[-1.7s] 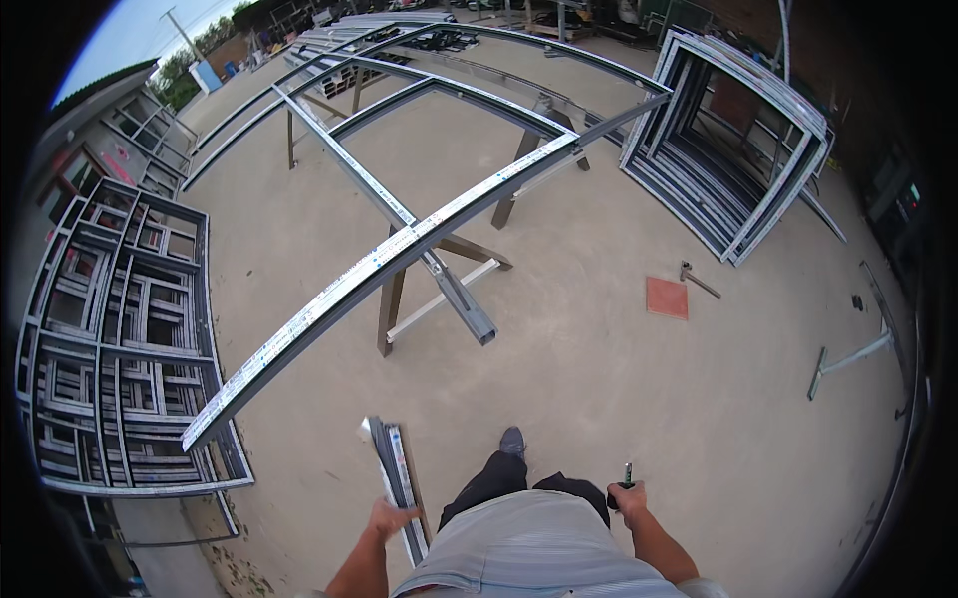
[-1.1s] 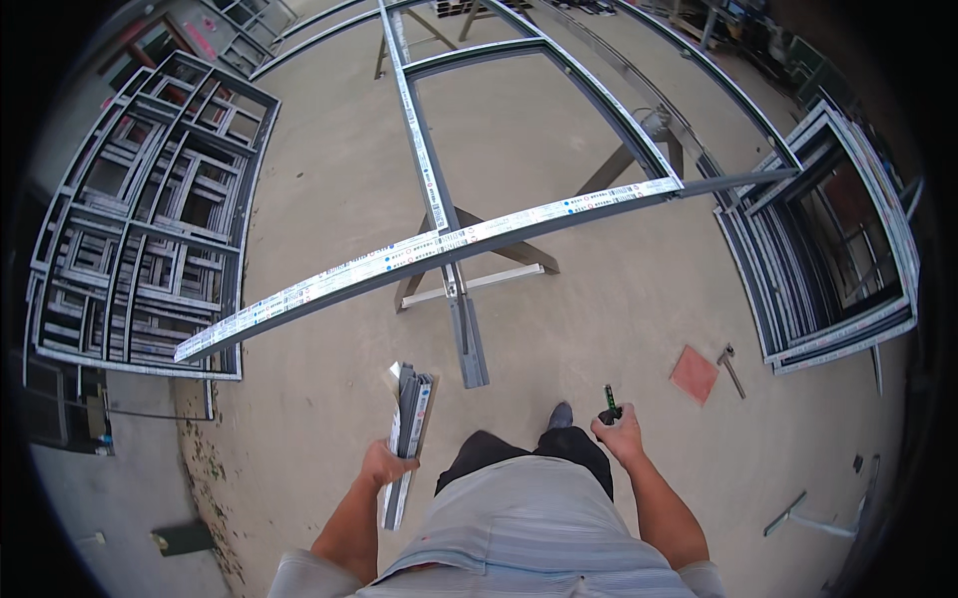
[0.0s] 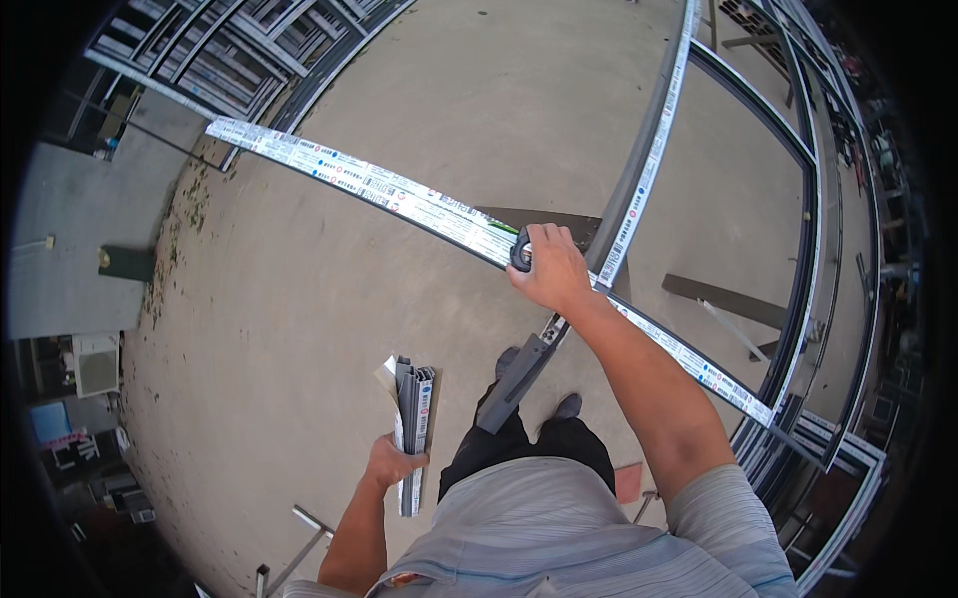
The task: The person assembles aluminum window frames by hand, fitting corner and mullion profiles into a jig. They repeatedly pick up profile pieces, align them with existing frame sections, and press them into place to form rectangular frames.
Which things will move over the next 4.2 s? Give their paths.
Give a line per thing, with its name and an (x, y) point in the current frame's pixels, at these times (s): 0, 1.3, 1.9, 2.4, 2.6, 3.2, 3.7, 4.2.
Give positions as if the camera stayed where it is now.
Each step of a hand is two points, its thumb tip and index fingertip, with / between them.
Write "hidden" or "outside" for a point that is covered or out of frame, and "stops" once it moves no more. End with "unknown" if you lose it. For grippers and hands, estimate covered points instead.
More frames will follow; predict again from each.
aluminum strip with white printed film: (418, 434) (510, 461) (408, 489) (460, 500) (494, 488) (577, 450) (618, 429) (640, 415)
aluminum strip with peeling printed film: hidden hidden (403, 467) (438, 460) (465, 446) (574, 419) (702, 318) (793, 336)
left hand: (425, 457)/(416, 447) (558, 451)/(550, 438) (499, 507)/(464, 509) (443, 502)/(464, 470) (470, 486)/(486, 453) (570, 448)/(568, 408) (584, 419)/(588, 408) (604, 395)/(614, 394)
right hand: (514, 268)/(530, 236) (596, 435)/(584, 410) (552, 463)/(544, 425) (578, 500)/(583, 461) (589, 489)/(598, 458) (655, 453)/(659, 432) (737, 400)/(732, 390) (785, 411)/(788, 415)

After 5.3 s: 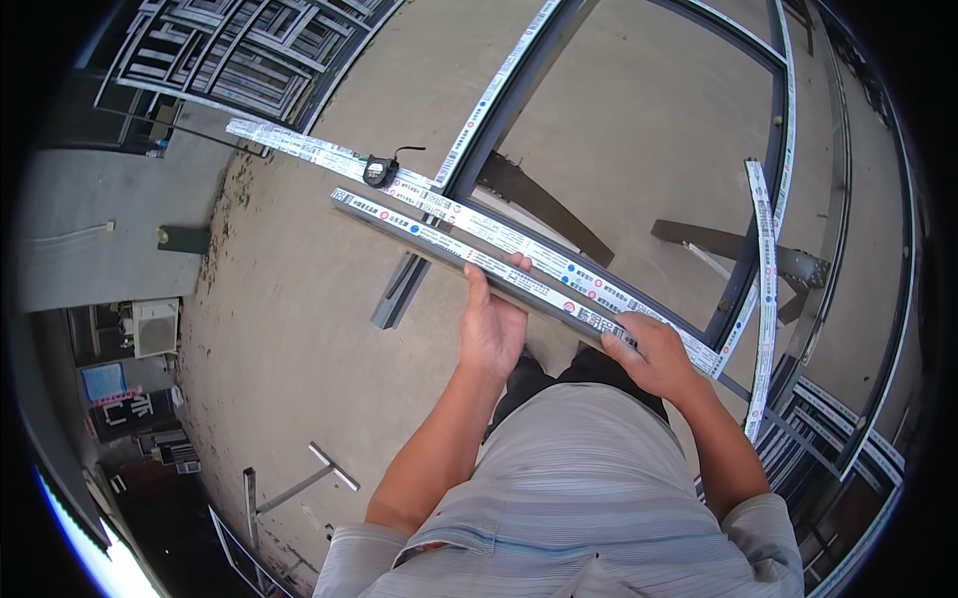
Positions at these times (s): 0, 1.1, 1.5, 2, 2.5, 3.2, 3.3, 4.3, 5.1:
aluminum strip with white printed film: (494, 271) (508, 283) (514, 283) (571, 244) (579, 230) (522, 295) (514, 296) (503, 306) (494, 313)
aluminum strip with white printed film: hidden (479, 306) (465, 300) (510, 314) (515, 318) (486, 307) (484, 305) (503, 319) (494, 327)
left hand: (464, 265)/(495, 247) (427, 283)/(444, 268) (440, 282)/(455, 267) (436, 286)/(459, 280) (437, 284)/(461, 276) (440, 277)/(462, 258) (437, 274)/(460, 256) (427, 265)/(448, 273) (436, 271)/(446, 287)
right hand: (609, 338)/(614, 331) (551, 311)/(573, 298) (536, 306)/(558, 285) (602, 253)/(602, 280) (626, 256)/(617, 283) (565, 330)/(581, 316) (562, 335)/(579, 320) (742, 339)/(767, 323) (755, 345)/(761, 344)

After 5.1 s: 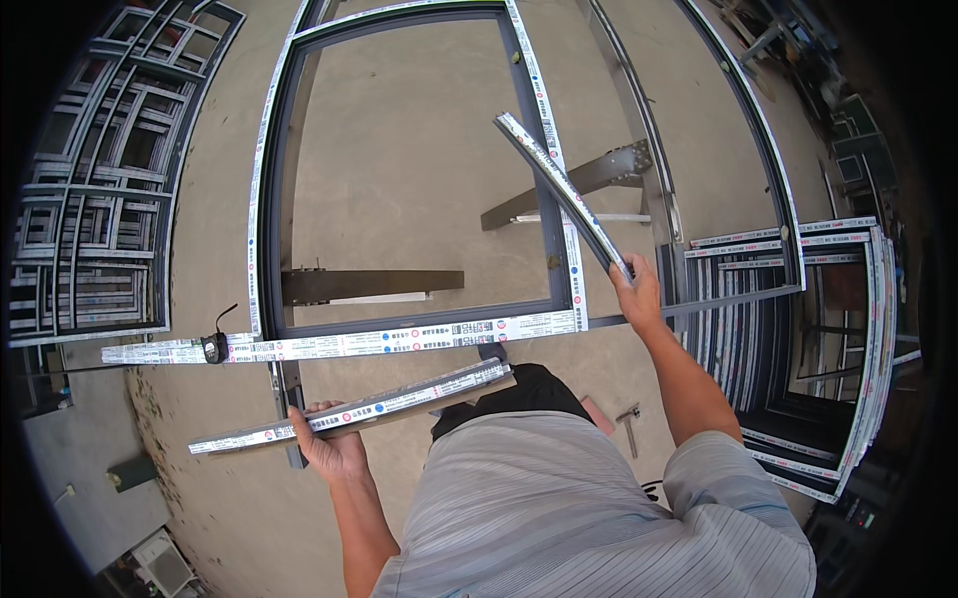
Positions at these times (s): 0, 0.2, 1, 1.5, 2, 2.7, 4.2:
aluminum strip with white printed film: (352, 413) (352, 414) (347, 418) (349, 417) (348, 419) (303, 478) (309, 468)
aluminum strip with white printed film: (359, 423) (359, 425) (353, 428) (355, 428) (354, 429) (310, 484) (311, 476)
aluminum strip with peeling printed film: (587, 221) (586, 209) (608, 201) (632, 181) (632, 176) (377, 312) (427, 307)
left hand: (287, 410)/(303, 416) (288, 411)/(303, 418) (289, 411)/(303, 420) (292, 407)/(303, 417) (293, 409)/(304, 418) (271, 472)/(282, 474) (265, 453)/(275, 459)
right hand: (614, 268)/(620, 262) (615, 263)/(619, 262) (639, 262)/(641, 262) (665, 263)/(669, 257) (678, 265)/(686, 252) (431, 298)/(449, 298) (415, 303)/(421, 308)

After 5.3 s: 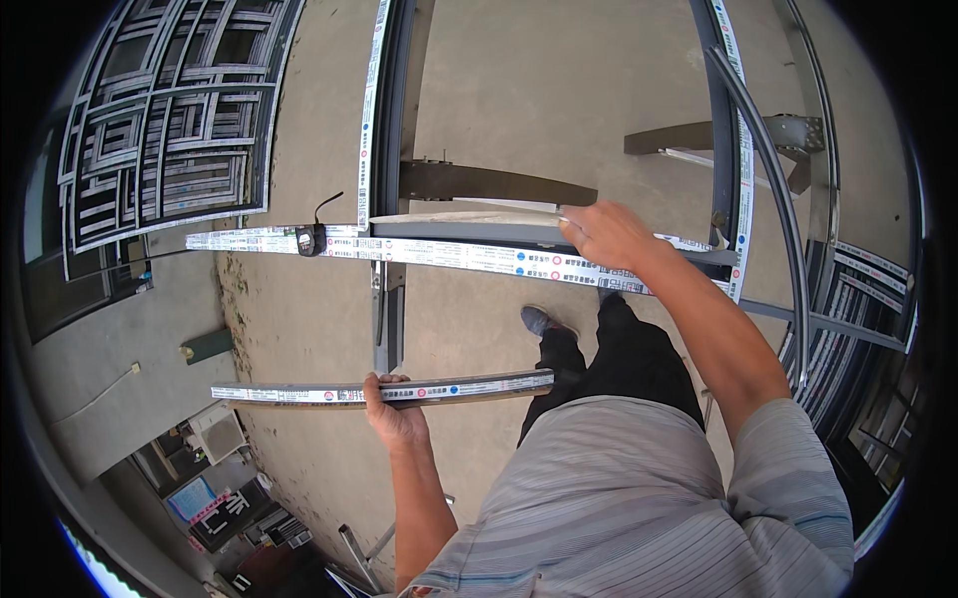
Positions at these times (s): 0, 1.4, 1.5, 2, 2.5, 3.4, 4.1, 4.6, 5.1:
aluminum strip with white printed film: (388, 393) (397, 383) (400, 379) (402, 375) (398, 376) (357, 382) (379, 389) (395, 401) (394, 407)
aluminum strip with white printed film: (391, 402) (398, 392) (401, 388) (403, 384) (399, 385) (361, 390) (384, 396) (401, 407) (400, 413)
aluminum strip with peeling printed film: (546, 232) (567, 225) (569, 224) (565, 226) (559, 229) (535, 209) (533, 210) (532, 205) (537, 176)
left hand: (368, 373)/(375, 382) (366, 362)/(375, 367) (367, 358)/(377, 363) (367, 353)/(376, 360) (367, 354)/(376, 360) (341, 365)/(349, 368) (356, 373)/(364, 375) (372, 386)/(380, 388) (370, 391)/(378, 392)
right hand: (567, 226)/(580, 234) (559, 224)/(570, 234) (559, 225)/(570, 235) (550, 228)/(558, 235) (552, 229)/(560, 239) (587, 203)/(603, 225) (581, 209)/(600, 232) (576, 208)/(599, 235) (579, 175)/(602, 203)

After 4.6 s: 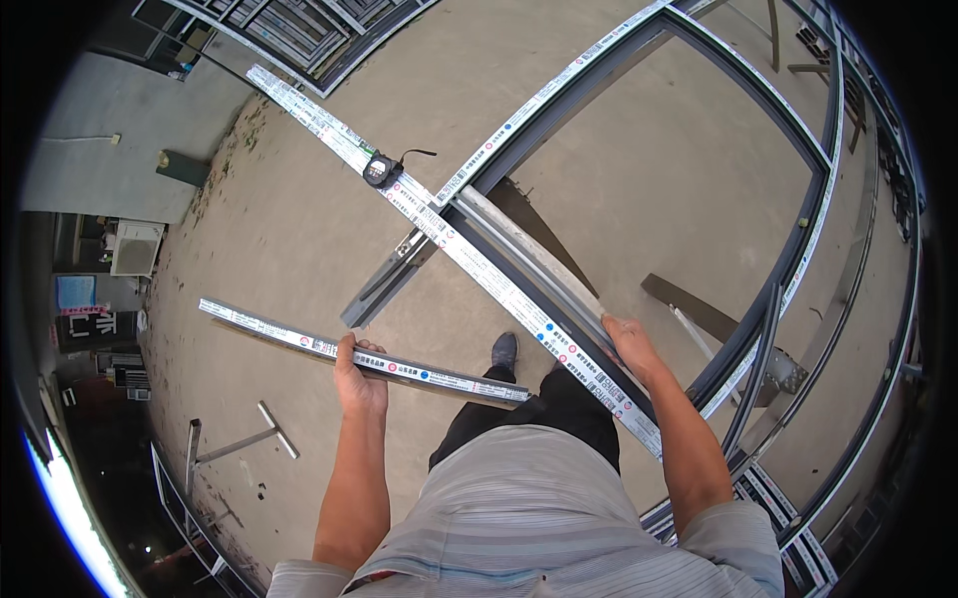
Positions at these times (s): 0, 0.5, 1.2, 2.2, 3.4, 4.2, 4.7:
aluminum strip with white printed film: (359, 359) (354, 363) (357, 354) (361, 349) (361, 332) (367, 328) (374, 317)
aluminum strip with white printed film: (361, 368) (356, 372) (358, 362) (360, 358) (358, 342) (362, 337) (368, 325)
aluminum strip with peeling printed film: (573, 289) (590, 272) (576, 287) (582, 322) (572, 329) (587, 347) (591, 362)
left hand: (348, 334)/(352, 339) (344, 336)/(348, 341) (342, 330)/(348, 335) (333, 315)/(336, 326) (350, 300)/(352, 309) (347, 285)/(349, 298) (360, 268)/(359, 283)
right hand: (603, 315)/(603, 344) (621, 293)/(620, 323) (610, 320)/(608, 336) (593, 329)/(591, 338) (595, 342)/(592, 352) (551, 371)/(585, 357) (573, 368)/(586, 355)

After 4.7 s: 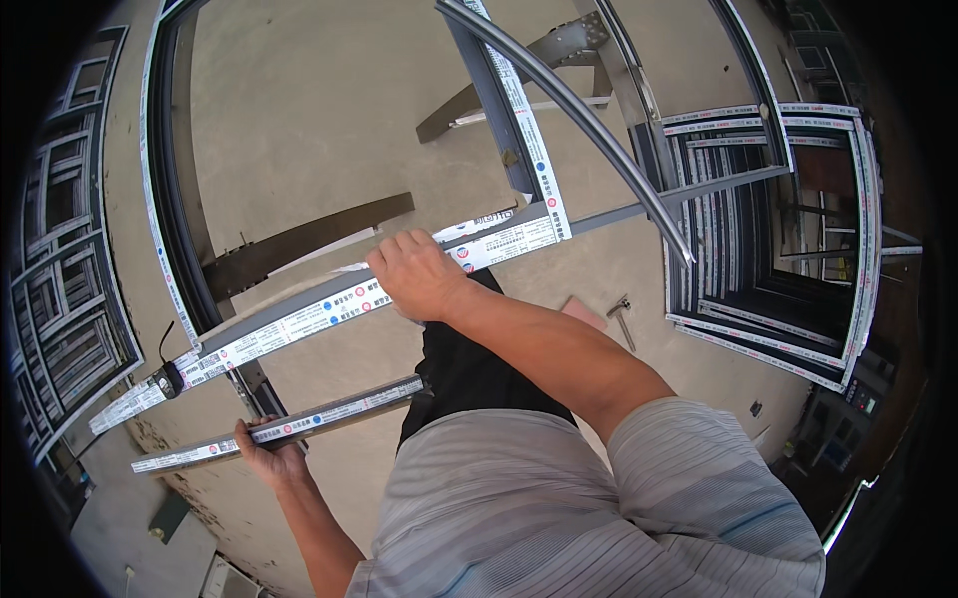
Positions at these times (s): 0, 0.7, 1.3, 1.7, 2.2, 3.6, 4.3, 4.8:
aluminum strip with white printed film: (280, 429) (297, 457) (319, 472) (322, 466) (341, 476) (307, 428) (324, 464) (352, 519)
aluminum strip with white printed film: (284, 438) (304, 463) (326, 477) (329, 470) (348, 478) (315, 435) (333, 467) (359, 520)
aluminum strip with peeling printed film: (367, 274) (344, 274) (331, 268) (326, 268) (321, 265) (374, 259) (374, 259) hidden
aluminum strip with white printed film: (591, 123) (591, 123) (591, 123) (591, 123) (591, 123) (591, 123) (557, 58) (232, 383)
left hand: (235, 421)/(247, 428) (274, 451)/(281, 449) (298, 471)/(307, 471) (303, 464)/(311, 463) (320, 480)/(329, 479) (256, 449)/(270, 450) (293, 482)/(303, 479) (335, 534)/(342, 529)
right hand: (398, 280)/(387, 263) (334, 311)/(321, 285) (327, 303)/(310, 277) (304, 308)/(290, 281) (297, 309)/(288, 275) (456, 232)/(451, 188) (575, 106)/(580, 107) (325, 364)/(310, 342)

